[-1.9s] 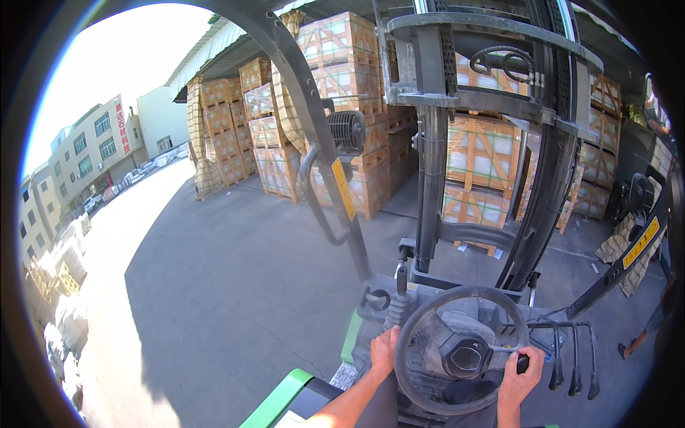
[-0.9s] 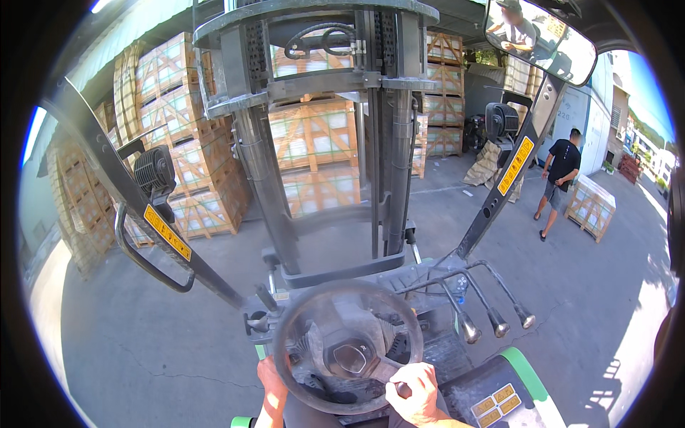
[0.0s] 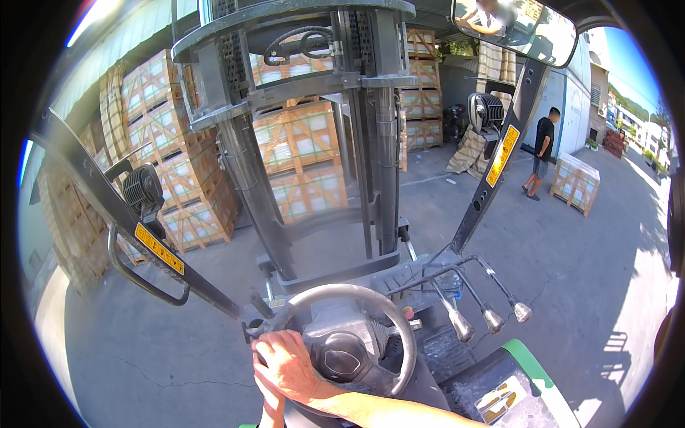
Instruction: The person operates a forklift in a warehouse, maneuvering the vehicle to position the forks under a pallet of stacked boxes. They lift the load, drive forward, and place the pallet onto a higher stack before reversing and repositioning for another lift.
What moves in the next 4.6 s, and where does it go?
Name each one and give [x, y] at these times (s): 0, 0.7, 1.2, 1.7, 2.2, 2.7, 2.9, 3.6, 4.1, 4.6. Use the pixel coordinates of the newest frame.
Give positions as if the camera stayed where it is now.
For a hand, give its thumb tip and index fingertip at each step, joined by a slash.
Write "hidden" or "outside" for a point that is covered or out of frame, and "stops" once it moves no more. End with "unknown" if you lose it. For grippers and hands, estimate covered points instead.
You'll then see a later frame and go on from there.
black steering wheel with knob: [340, 349] [330, 352] [318, 354] [302, 348] [292, 345] [286, 344] [282, 341] [263, 329] [251, 319] [355, 356]
hydraulic lift lever with black grip: [459, 324] [459, 324] [459, 324] [459, 324] [459, 324] [459, 324] [459, 324] [459, 324] [459, 324] [415, 371]
green and black forklift: [340, 297] [336, 297] [340, 299] [294, 305] [280, 303] [279, 298] [275, 297] [257, 288] [248, 278] [261, 275]
wooden crate of wrapped goods: [291, 66] [289, 65] [294, 64] [249, 81] [239, 85] [244, 80] [244, 78] [230, 90] [227, 93] [251, 83]
left hand: [280, 359]/[280, 365] [268, 354]/[268, 369] [258, 351]/[259, 364] [264, 352]/[265, 354] [260, 346]/[263, 347] [256, 342]/[256, 346] [254, 341]/[250, 346] [244, 326]/[246, 332] [238, 315]/[243, 320] [225, 310]/[228, 312]
right hand: [259, 357]/[257, 345] [314, 426]/[315, 419] [291, 423]/[291, 415] [287, 414]/[282, 405] [277, 407]/[275, 404] [324, 382]/[328, 374] [332, 361]/[333, 357] [307, 310]/[308, 307] [285, 303]/[294, 298] [320, 348]/[330, 341]

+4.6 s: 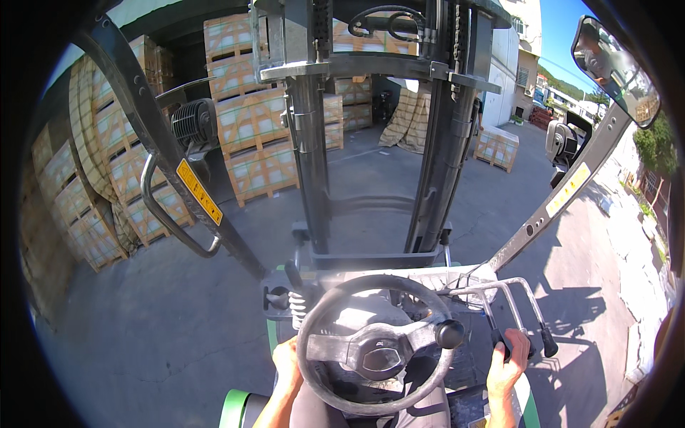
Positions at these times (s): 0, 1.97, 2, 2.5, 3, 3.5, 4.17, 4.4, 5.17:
black steering wheel with knob: [376, 345] [376, 345] [376, 345] [376, 345] [376, 345] [376, 345] [376, 345] [237, 297] [195, 278]
hydraulic lift lever with black grip: [501, 345] [467, 301] [466, 301] [439, 317] [408, 333] [373, 338] [241, 335] stops
green and black forklift: [375, 291] [315, 271] [314, 270] [302, 266] [296, 267] [289, 266] [259, 257] [249, 256] [202, 241]
wooden crate of wrapped goods: [372, 39] [335, 108] [334, 110] [323, 139] [319, 149] [315, 155] [282, 160] [270, 161] [213, 178]
left hand: [305, 344]/[306, 344] [254, 303]/[255, 307] [253, 302]/[255, 306] [247, 296]/[248, 298] [245, 295]/[248, 293] [237, 289]/[237, 293] [238, 283]/[240, 287] [239, 275]/[242, 288] [236, 270]/[237, 283]
right hand: [501, 344]/[508, 335] [442, 284]/[442, 279] [440, 285]/[440, 280] [415, 298]/[418, 294] [395, 318]/[399, 312] [377, 326]/[382, 320] [271, 344]/[283, 331] [254, 315]/[265, 307] [187, 287]/[186, 285]

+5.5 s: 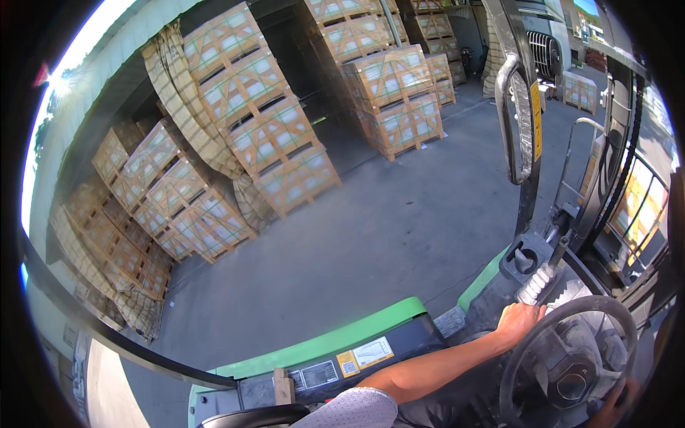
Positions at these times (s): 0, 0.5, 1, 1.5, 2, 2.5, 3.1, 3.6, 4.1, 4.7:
black steering wheel with knob: [568, 367] [548, 348] [533, 306] [477, 274] [372, 309] [344, 325] [424, 347] [448, 354] [487, 313] [487, 331]
green and black forklift: [578, 294] [494, 247] [426, 196] [351, 183] [270, 218] [248, 241] [268, 237] [259, 233] [310, 247] [242, 279]
wooden crate of wrapped goods: [637, 205] [543, 154] [437, 125] [354, 123] [281, 149] [256, 161] [269, 150] [256, 138] [279, 134] [209, 117]
left hand: [544, 306]/[531, 321] [486, 270]/[477, 284] [436, 227]/[432, 242] [367, 213]/[366, 226] [274, 245]/[276, 252] [255, 267]/[257, 271] [243, 261]/[244, 274] [248, 279]/[247, 295] [310, 298]/[312, 318] [295, 353]/[301, 375]
right hand: [625, 374]/[626, 375] [503, 267]/[504, 266] [397, 260]/[404, 260] [329, 262]/[336, 265] [230, 237]/[229, 234] [201, 258]/[202, 254] [244, 312]/[253, 318] [292, 218]/[291, 216] [396, 203]/[398, 198] [315, 244]/[325, 242]

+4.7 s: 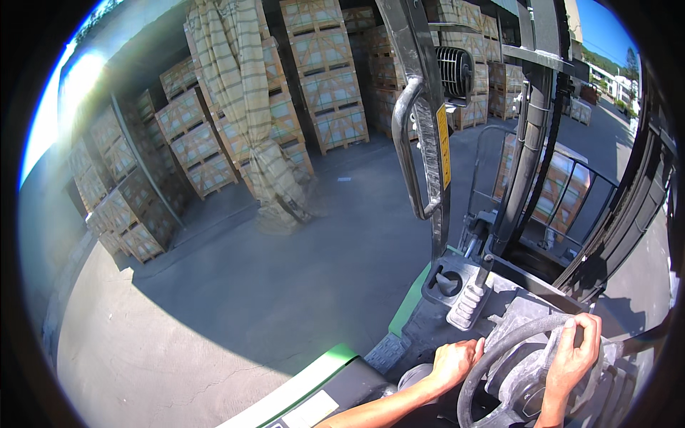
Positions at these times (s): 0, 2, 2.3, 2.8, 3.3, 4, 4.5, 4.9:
black steering wheel with knob: [531, 380] [587, 351] [578, 352] [588, 359] [591, 356] [585, 349] [582, 354] [576, 345]
green and black forklift: [524, 305] [580, 304] [571, 302] [584, 311] [588, 306] [588, 302] [587, 306] [579, 297]
wooden crate of wrapped goods: [548, 187] [595, 198] [585, 194] [603, 204] [606, 203] [612, 199] [615, 204] [604, 197]
left hand: [486, 340]/[472, 352] [533, 329]/[522, 341] [532, 333]/[520, 344] [533, 335]/[523, 345] [536, 340]/[524, 351] [529, 336]/[517, 343] [527, 337]/[514, 346] [526, 330]/[513, 341]
right hand: [574, 321]/[577, 323] [545, 399]/[550, 396] [588, 388]/[593, 384] [594, 313]/[599, 313] [562, 411]/[568, 408] [577, 400]/[582, 398] [571, 404]/[576, 403] [565, 399]/[568, 399]

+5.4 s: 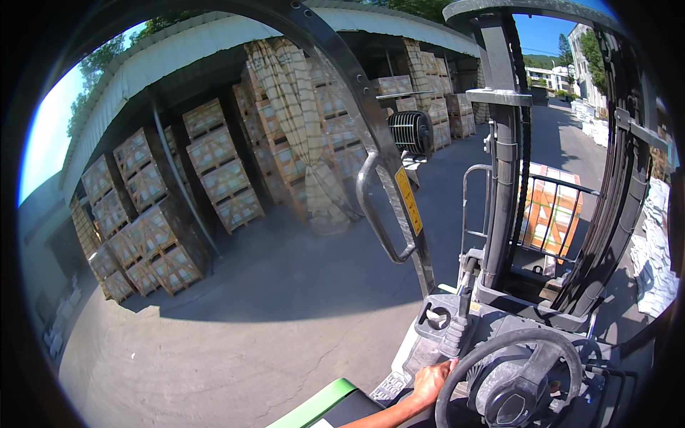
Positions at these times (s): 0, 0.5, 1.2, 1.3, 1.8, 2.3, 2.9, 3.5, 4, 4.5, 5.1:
black steering wheel with knob: [508, 392] [506, 388] [499, 388] [501, 389] [511, 390] [501, 393] [489, 389] [490, 388] [496, 394] [505, 405] [540, 394]
green and black forklift: [516, 330] [513, 325] [527, 334] [526, 333] [509, 328] [511, 329] [521, 329] [525, 337] [526, 349] [514, 351] [560, 339]
wooden crate of wrapped goods: [548, 211] [546, 212] [559, 215] [556, 215] [536, 216] [540, 214] [555, 215] [563, 224] [565, 228] [550, 234] [588, 231]
left hand: [458, 362]/[450, 372] [462, 347]/[452, 356] [448, 350]/[444, 360] [447, 353]/[444, 362] [459, 356]/[455, 364] [450, 357]/[444, 368] [444, 335]/[437, 347] [423, 395]/[424, 403] [420, 414]/[421, 412] [425, 410]/[425, 408] outside
right hand: outside outside outside outside [564, 409]/[568, 408] outside outside [539, 360]/[544, 361] [435, 356]/[441, 356] [509, 345]/[513, 347] [585, 361]/[591, 360]

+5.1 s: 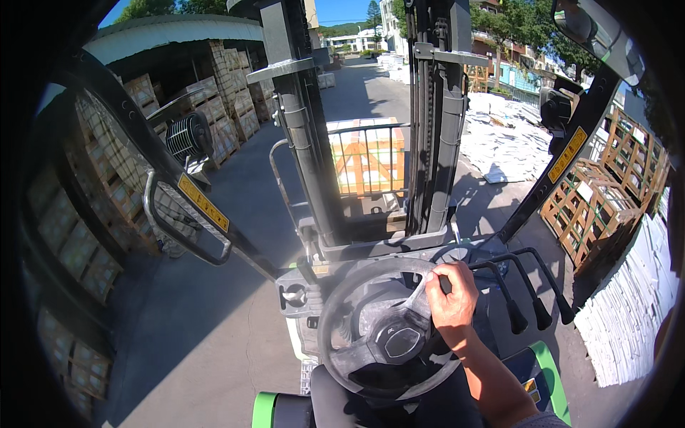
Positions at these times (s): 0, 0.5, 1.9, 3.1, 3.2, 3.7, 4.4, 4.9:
black steering wheel with knob: [394, 328] [409, 304] [415, 268] [423, 254] [427, 252] [443, 241] [463, 231] [469, 224]
green and black forklift: [383, 270] [401, 248] [400, 229] [392, 225] [398, 223] [422, 210] [438, 199] [444, 192]
wooden crate of wrapped goods: [365, 157] [378, 152] [376, 145] [359, 144] [364, 143] [388, 133] [404, 131] [407, 128]
left hand: outside outside [374, 341]/[364, 330] [384, 326]/[375, 320] [386, 321]/[376, 317] [367, 266]/[365, 263] [392, 257]/[392, 263] [404, 252]/[408, 258]
right hand: [430, 279]/[436, 276] [407, 372]/[409, 366] [444, 312]/[444, 307] [374, 238]/[379, 237] [375, 253]/[379, 252] [411, 287]/[415, 283] [493, 266]/[495, 260] [496, 216]/[499, 212]

